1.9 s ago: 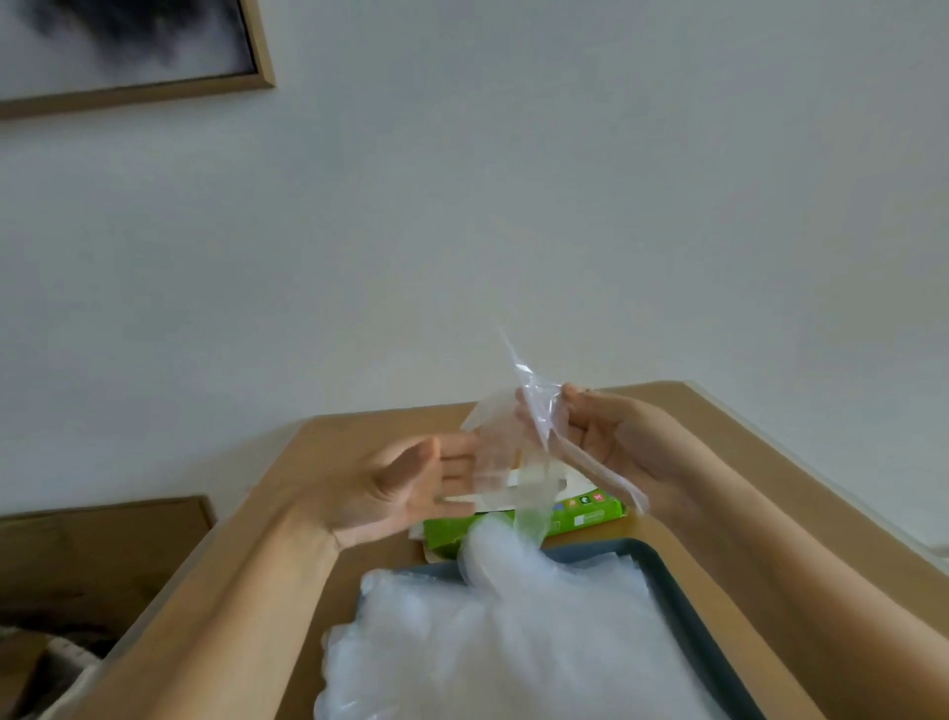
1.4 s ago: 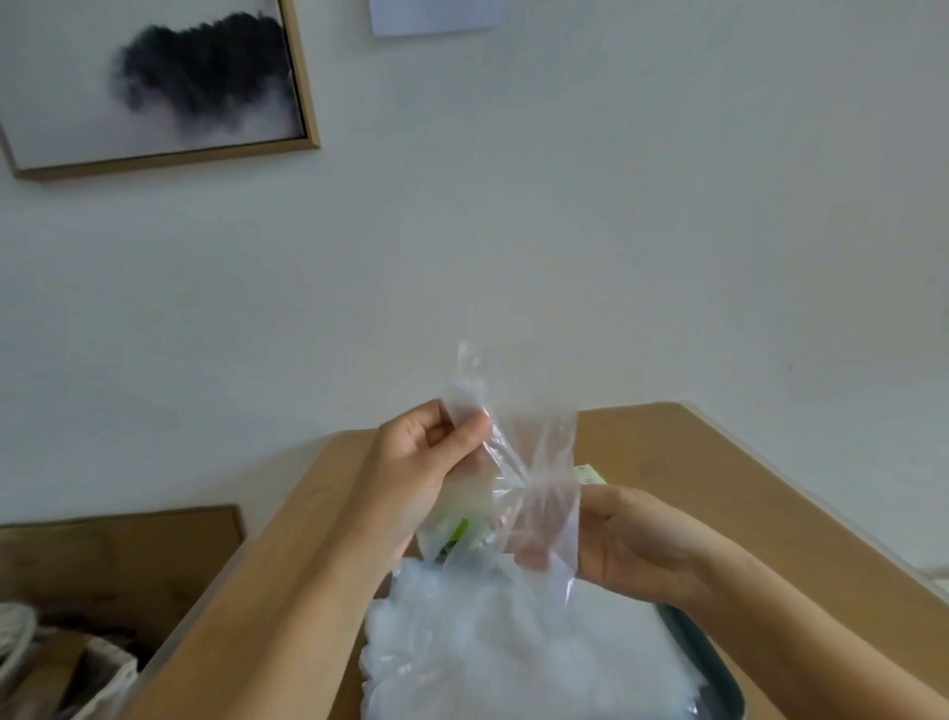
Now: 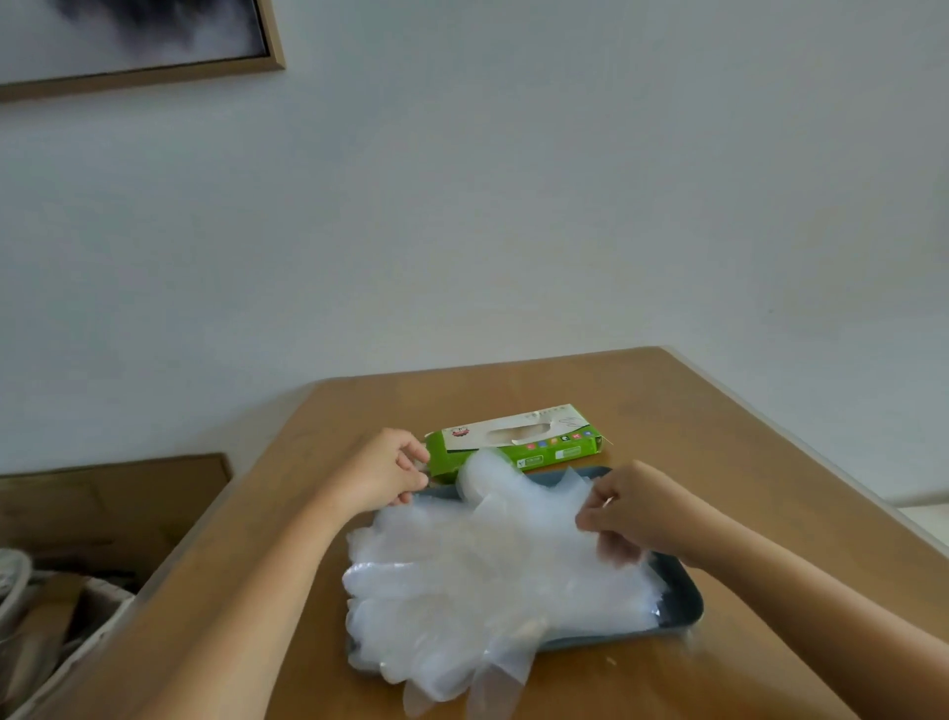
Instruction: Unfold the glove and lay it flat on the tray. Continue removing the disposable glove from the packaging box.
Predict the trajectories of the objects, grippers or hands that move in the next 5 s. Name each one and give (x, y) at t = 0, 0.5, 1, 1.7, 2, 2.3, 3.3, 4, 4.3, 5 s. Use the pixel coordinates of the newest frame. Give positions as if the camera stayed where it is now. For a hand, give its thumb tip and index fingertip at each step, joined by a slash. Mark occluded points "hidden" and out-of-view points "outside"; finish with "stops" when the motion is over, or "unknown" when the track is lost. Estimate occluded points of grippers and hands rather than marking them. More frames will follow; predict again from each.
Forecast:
clear plastic glove: (497, 557) (541, 580) (528, 550) (506, 564) (505, 572) stops
clear plastic glove: hidden hidden hidden hidden hidden hidden (511, 443) (530, 422) (549, 362) (548, 410)
left hand: (426, 481)/(431, 465) (547, 513)/(530, 542) (558, 568)/(513, 476) (502, 628)/(482, 489) (433, 631)/(448, 508) (455, 476)/(449, 426) (472, 489)/(480, 453) (473, 490)/(481, 452) (474, 454)/(466, 428) (520, 390)/(509, 379)
right hand: (582, 520)/(586, 538) (591, 523)/(586, 537) (600, 535)/(604, 549) (572, 620)/(536, 510) (582, 612)/(536, 511) (548, 433)/(535, 425) (508, 444)/(508, 444) (544, 379)/(536, 390) (577, 310)/(550, 312) (566, 375)/(532, 378)

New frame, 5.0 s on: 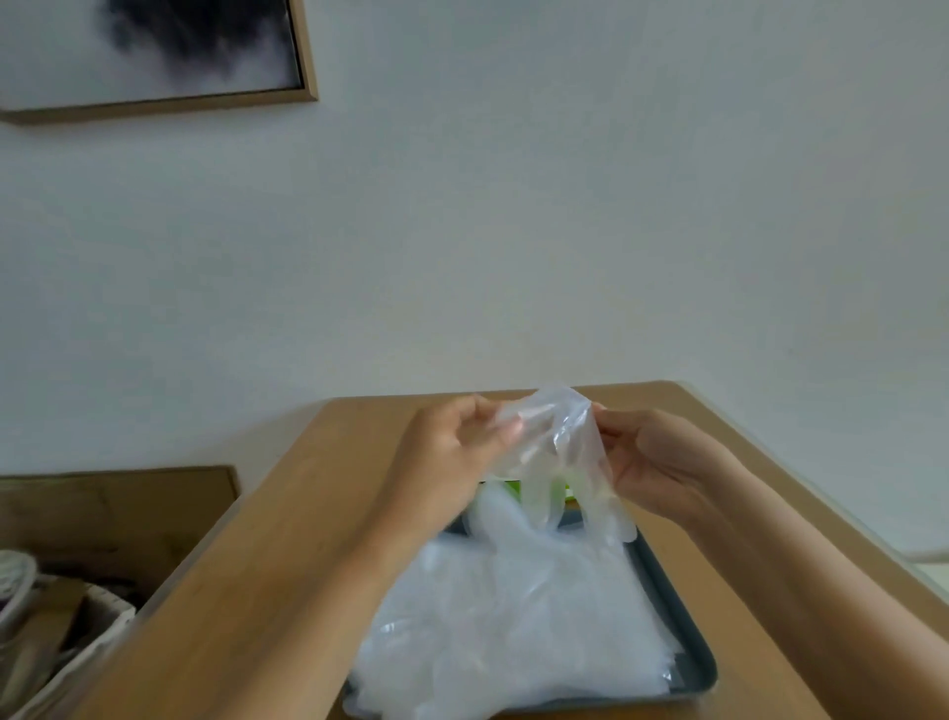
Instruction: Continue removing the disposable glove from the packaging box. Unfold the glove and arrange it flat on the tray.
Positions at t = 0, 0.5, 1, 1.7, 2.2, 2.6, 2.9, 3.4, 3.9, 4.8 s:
clear plastic glove: (560, 450) (511, 538) (486, 530) (474, 576) (497, 604) (518, 627) (528, 604) (510, 610) (501, 619) (501, 619)
left hand: (534, 430)/(522, 418) (520, 427)/(493, 443) (490, 479)/(495, 481) (468, 521)/(472, 529) (408, 502)/(402, 510) (570, 614)/(563, 552) (564, 639)/(541, 511) (460, 659)/(489, 521) (483, 501)/(473, 455) (483, 497)/(490, 483)
right hand: (580, 415)/(545, 416) (547, 383)/(526, 354) (501, 423)/(495, 437) (546, 511)/(553, 531) (579, 541)/(579, 543) (573, 549)/(575, 529) (554, 593)/(539, 520) (624, 685)/(552, 552) (531, 451)/(521, 455) (559, 343)/(545, 352)

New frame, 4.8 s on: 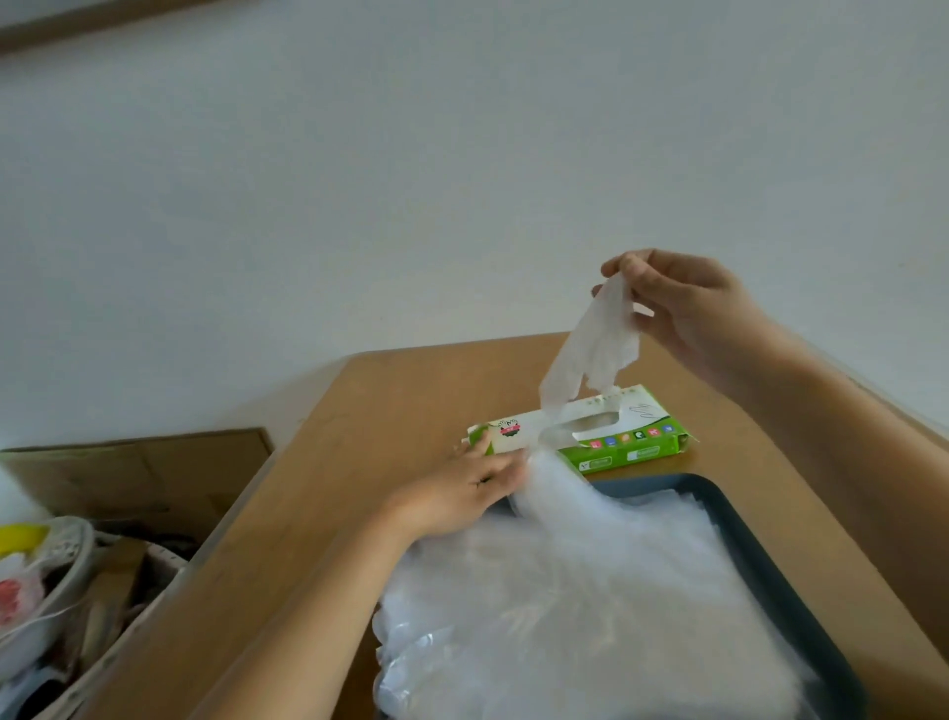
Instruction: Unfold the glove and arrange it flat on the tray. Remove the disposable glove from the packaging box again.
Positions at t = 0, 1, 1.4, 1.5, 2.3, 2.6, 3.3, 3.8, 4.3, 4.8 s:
clear plastic glove: (596, 349) (657, 447) (629, 514) (624, 501) (547, 467) (513, 478) (530, 543) (565, 592) (560, 601) (546, 570)
left hand: (529, 465)/(534, 445) (554, 376)/(562, 399) (569, 403)/(550, 408) (560, 384)/(552, 396) (501, 365)/(522, 393) (454, 416)/(483, 410) (487, 463)/(491, 484) (518, 487)/(529, 571) (474, 641)/outside (721, 617)/(698, 560)
right hand: (622, 270)/(603, 283) (712, 434)/(746, 481) (556, 419)/(545, 346) (588, 394)/(571, 388) (606, 428)/(581, 326) (494, 358)/(513, 380) (624, 478)/(636, 513) (665, 548)/(666, 582) (671, 537)/(675, 552) (664, 544)/(666, 527)

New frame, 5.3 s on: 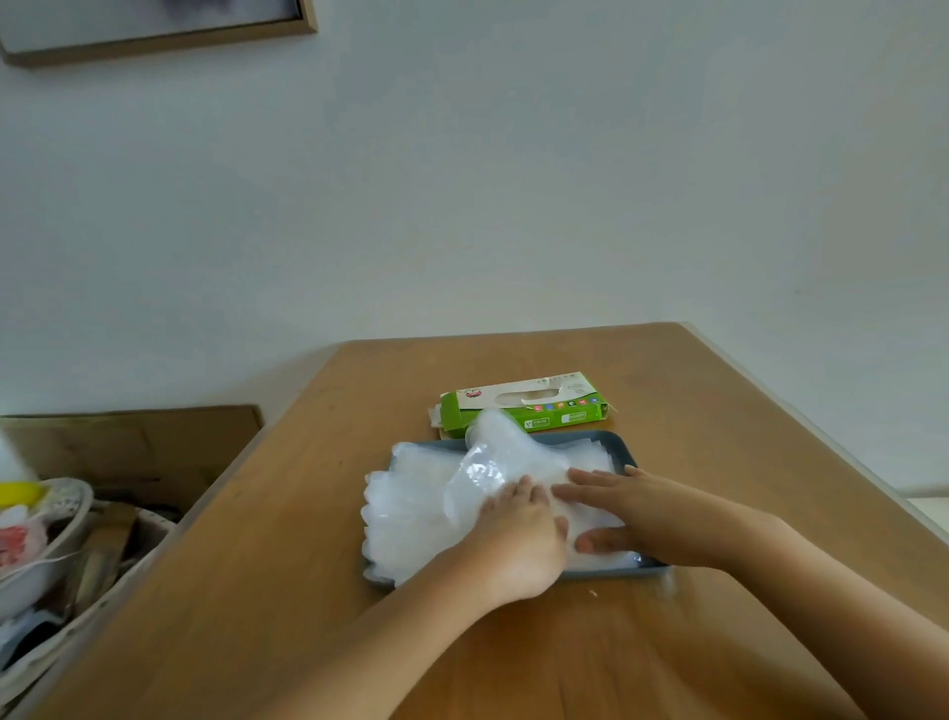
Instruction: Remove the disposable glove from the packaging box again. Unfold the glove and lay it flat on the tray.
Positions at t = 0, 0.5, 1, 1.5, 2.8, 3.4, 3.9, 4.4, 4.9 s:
clear plastic glove: (497, 487) (502, 512) (507, 519) stops
clear plastic glove: hidden hidden hidden hidden hidden (528, 399) (529, 395) (531, 360) (543, 379)
left hand: (555, 514)/(537, 482) (414, 555)/(417, 465) (418, 440)/(374, 435) (488, 410)/(489, 378) (481, 408)/(494, 395) (483, 412)/(493, 394) (484, 412)/(494, 395) (455, 319)/(475, 321) (487, 316)/(501, 352)
right hand: (569, 536)/(542, 481) (582, 558)/(560, 469) (571, 414)/(561, 389) (529, 408)/(527, 403) (525, 409)/(524, 409) (526, 385)/(534, 388) (533, 379)/(533, 386) (540, 294)/(534, 303) (569, 348)/(572, 358)

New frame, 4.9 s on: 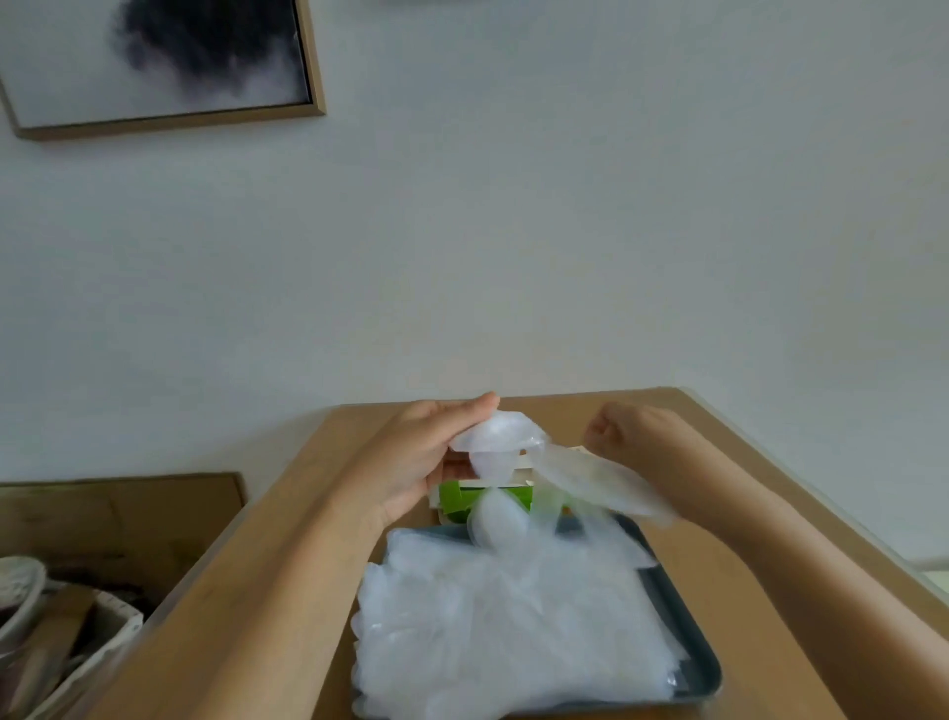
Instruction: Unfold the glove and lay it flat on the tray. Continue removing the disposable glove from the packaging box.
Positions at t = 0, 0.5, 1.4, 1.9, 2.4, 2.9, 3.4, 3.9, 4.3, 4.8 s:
clear plastic glove: (556, 468) (526, 533) (563, 463) (471, 556) (503, 606) (546, 620) (528, 612) (518, 612) stops
left hand: (496, 402)/(510, 437) (517, 415)/(525, 449) (511, 454)/(519, 460) (466, 507)/(464, 515) (445, 526)/(421, 544) (569, 572)/(550, 543) (549, 660)/(511, 546) (450, 565)/(448, 518) (478, 490)/(476, 459) (472, 508)/(479, 462)
right hand: (581, 431)/(584, 441) (498, 432)/(506, 431) (596, 371)/(597, 388) (542, 447)/(527, 468) (585, 528)/(593, 567) (594, 558)/(623, 595) (590, 679)/(554, 561) (591, 585)/(569, 530) (556, 458)/(526, 461) (538, 484)/(536, 484)

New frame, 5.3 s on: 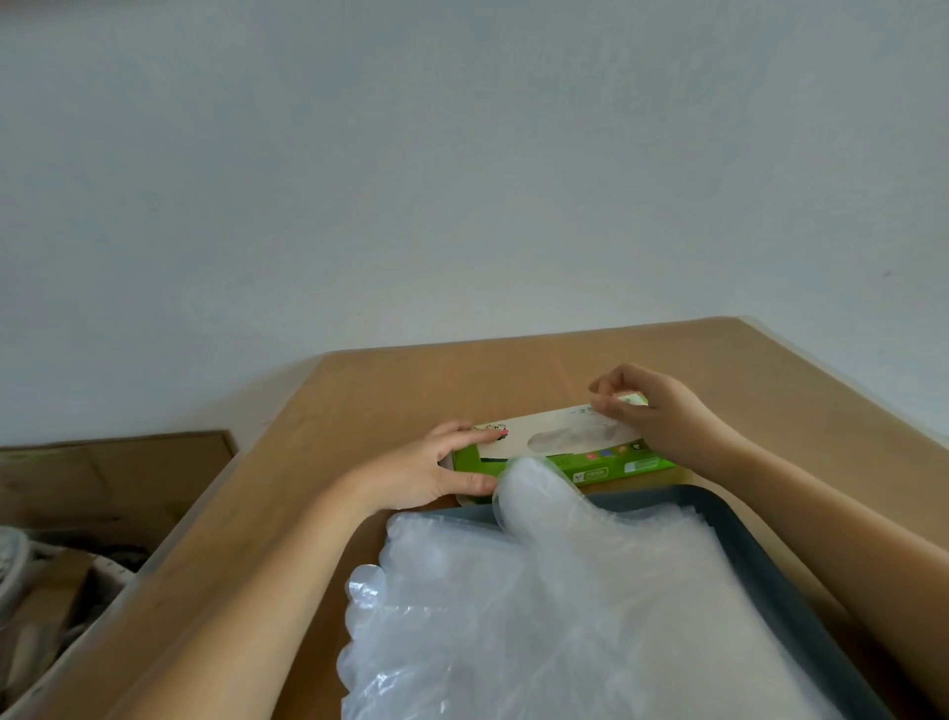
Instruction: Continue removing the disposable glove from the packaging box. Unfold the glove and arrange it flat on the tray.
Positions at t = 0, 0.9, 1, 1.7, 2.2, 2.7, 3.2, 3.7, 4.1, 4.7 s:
clear plastic glove: (581, 430) (621, 349) (620, 342) (633, 421) (682, 425) (610, 419) (612, 516) (676, 479) (751, 545) (812, 639)
clear plastic glove: hidden (636, 368) (642, 363) (753, 467) (877, 494) (843, 529) outside stops
left hand: (498, 479)/(510, 430) (501, 482)/(510, 430) (505, 463)/(501, 404) (566, 400)/(571, 406) (630, 326)/(621, 380) (540, 294)/(534, 345) (706, 319)/(679, 415) (628, 374)/(599, 397) (633, 334)/(630, 342) (791, 488)/(786, 374)
right hand: (592, 400)/(598, 404) (676, 307)/(666, 314) (677, 292)/(665, 302) (665, 326)/(655, 363) (750, 457)/(816, 459) (801, 490)/(826, 413) (582, 459)/(625, 395) (709, 414)/(717, 404) (836, 468)/(776, 295) (798, 436)/(886, 442)

